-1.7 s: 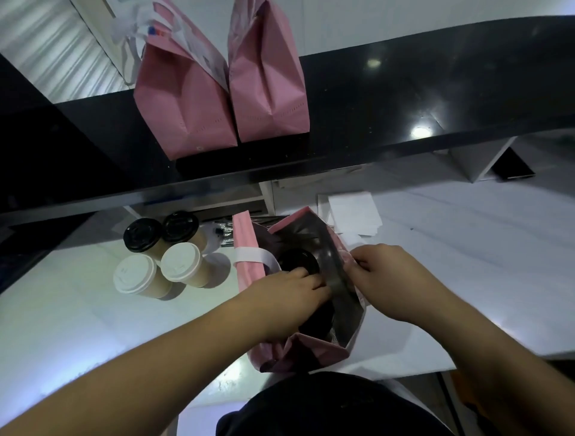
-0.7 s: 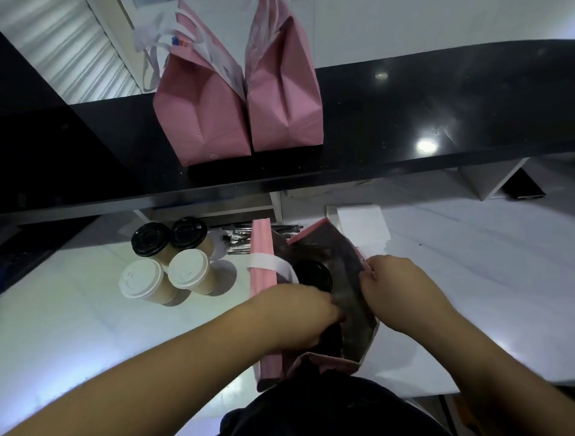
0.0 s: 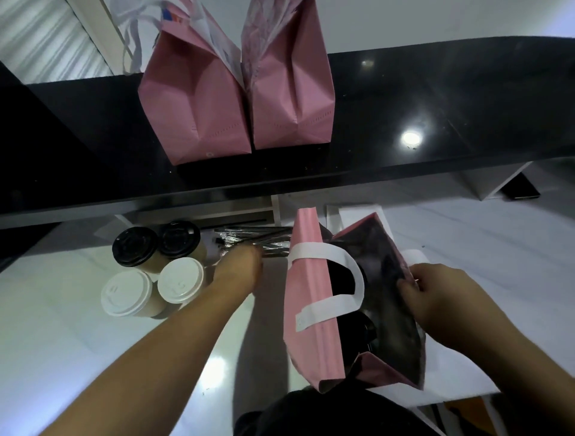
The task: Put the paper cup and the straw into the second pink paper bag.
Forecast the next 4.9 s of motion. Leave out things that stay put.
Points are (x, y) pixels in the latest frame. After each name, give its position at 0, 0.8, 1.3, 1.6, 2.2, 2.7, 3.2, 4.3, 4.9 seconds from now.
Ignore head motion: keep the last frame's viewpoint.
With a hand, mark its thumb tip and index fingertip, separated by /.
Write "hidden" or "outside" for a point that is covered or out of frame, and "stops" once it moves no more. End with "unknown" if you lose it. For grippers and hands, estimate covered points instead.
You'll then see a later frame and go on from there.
pink paper bag with white handles: (350, 306) (353, 301) (351, 308) (352, 312) (368, 331) (372, 321) (354, 316) (352, 303) (358, 294)
wrapped dark straw: hidden (276, 264) (251, 262) (311, 224) (385, 286) hidden hidden hidden hidden
left hand: (251, 266)/(256, 261) (252, 267)/(256, 262) (248, 271)/(251, 269) (315, 239)/(314, 228) (379, 292)/(383, 299) (350, 311)/(352, 293) (354, 354)/(315, 317) (280, 231)/(293, 236) (291, 251)/(306, 257)
right hand: (400, 278)/(406, 300) (400, 278)/(410, 303) (402, 283)/(415, 307) (399, 283)/(411, 304) (415, 282)/(423, 300) (407, 278)/(409, 260) (380, 243)/(362, 216) (406, 290)/(411, 311) (356, 245)/(356, 227)

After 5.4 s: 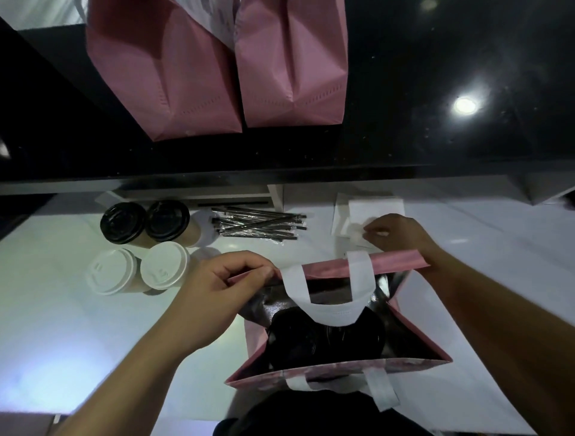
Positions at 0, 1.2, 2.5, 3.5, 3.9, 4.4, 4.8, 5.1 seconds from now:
pink paper bag with white handles: (334, 324) (329, 323) (328, 322) (332, 337) (323, 334) (317, 330) (324, 339) (333, 353)
white paper napkin: (376, 216) (378, 215) (378, 214) (385, 340) (323, 275) (314, 333) (324, 356) (324, 356)
left hand: (266, 266)/(280, 276) (265, 261)/(278, 268) (268, 260)/(281, 268) (262, 239)/(273, 247) (260, 235)/(271, 243) (261, 244)/(274, 251) (262, 249)/(275, 256) (223, 305)/(210, 296)
right hand: (365, 233)/(367, 232) (360, 242)/(369, 234) (368, 233)/(375, 240) (400, 296)/(386, 274) (333, 268)/(316, 252) (310, 360)/(312, 357) (397, 392)/(382, 346) (418, 407)/(405, 335)

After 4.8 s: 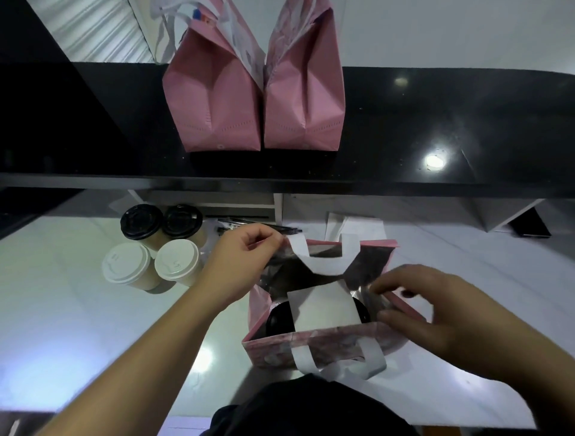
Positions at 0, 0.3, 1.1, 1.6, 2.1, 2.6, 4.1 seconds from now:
pink paper bag with white handles: (323, 306) (325, 314) (318, 322) (317, 321) (319, 326) (316, 325) (322, 324)
left hand: (277, 233)/(287, 237) (245, 271)/(233, 266) (262, 317)/(249, 279) (268, 301)/(274, 276) (267, 309)/(281, 308) (285, 306)/(302, 291) (263, 306)/(276, 296)
right hand: (383, 315)/(371, 295) (398, 350)/(387, 300) (384, 327)/(402, 288) (378, 324)/(379, 294) (384, 313)/(386, 308) (358, 313)/(354, 302) (404, 316)/(395, 310)

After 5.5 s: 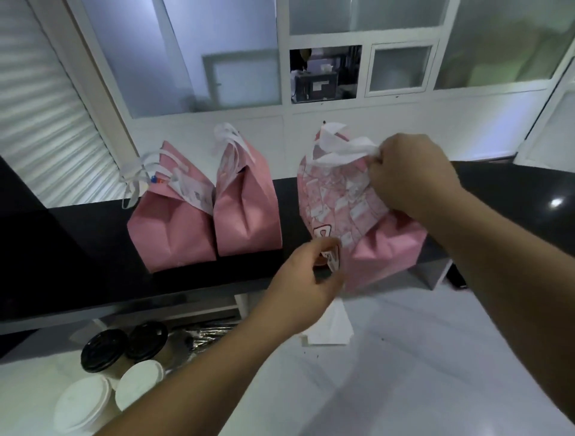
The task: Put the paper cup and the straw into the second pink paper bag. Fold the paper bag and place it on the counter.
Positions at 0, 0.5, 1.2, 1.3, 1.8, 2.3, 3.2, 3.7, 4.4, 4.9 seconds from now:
pink paper bag with white handles: (359, 216) (309, 191) (310, 194) (316, 194) stops
left hand: (344, 270)/(342, 239) (313, 233)/(295, 204) (316, 259)/(294, 225) (318, 271)/(299, 235) (364, 373)/(358, 328) outside unknown
right hand: (375, 157)/(383, 177) (323, 152)/(322, 157) (327, 185)/(335, 177) (332, 221)/(336, 212) (399, 380)/(417, 349) outside unknown

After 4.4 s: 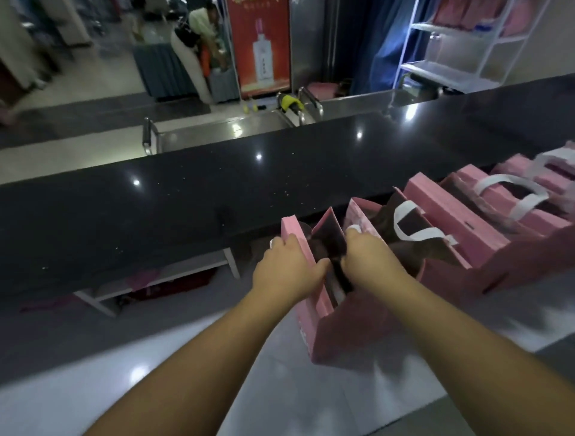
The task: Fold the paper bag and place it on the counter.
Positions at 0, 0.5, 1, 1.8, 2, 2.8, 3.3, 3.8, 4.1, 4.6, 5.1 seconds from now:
pink paper bag with white handles: (332, 288) (319, 286) (204, 372) outside hidden hidden hidden hidden hidden hidden hidden
left hand: (328, 260)/(293, 241) (269, 273)/(278, 281) (66, 434)/outside unknown
right hand: (348, 257)/(350, 244) (348, 247)/(343, 247) (226, 314)/(225, 319) unknown

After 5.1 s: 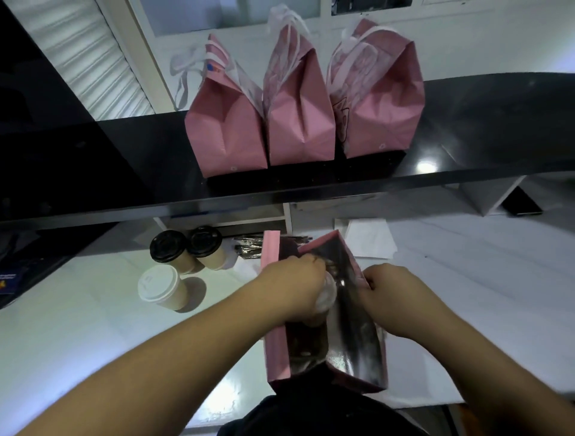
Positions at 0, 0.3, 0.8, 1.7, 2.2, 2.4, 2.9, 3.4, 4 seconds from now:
paper cup with white lid: (319, 295) (312, 278) (322, 291) (314, 290) stops
paper cup with white lid: (163, 287) (163, 287) (163, 287) (172, 289) (168, 283) (167, 269) (325, 292) (331, 340) (334, 353)
left hand: (322, 299)/(316, 274) (300, 280)/(306, 255) (317, 291)/(319, 271) (189, 267)/(168, 255) (180, 289)/(153, 276) (177, 281)/(144, 253) (327, 320)/(334, 248) (318, 344)/(334, 313) (322, 333)/(343, 326)
right hand: (361, 282)/(374, 299) (365, 284)/(375, 298) (355, 278)/(368, 299) (355, 280)/(367, 301) (348, 277)/(361, 300) (351, 277)/(365, 301) (358, 279)/(370, 304) (363, 280)/(377, 302) (365, 284)/(379, 301)

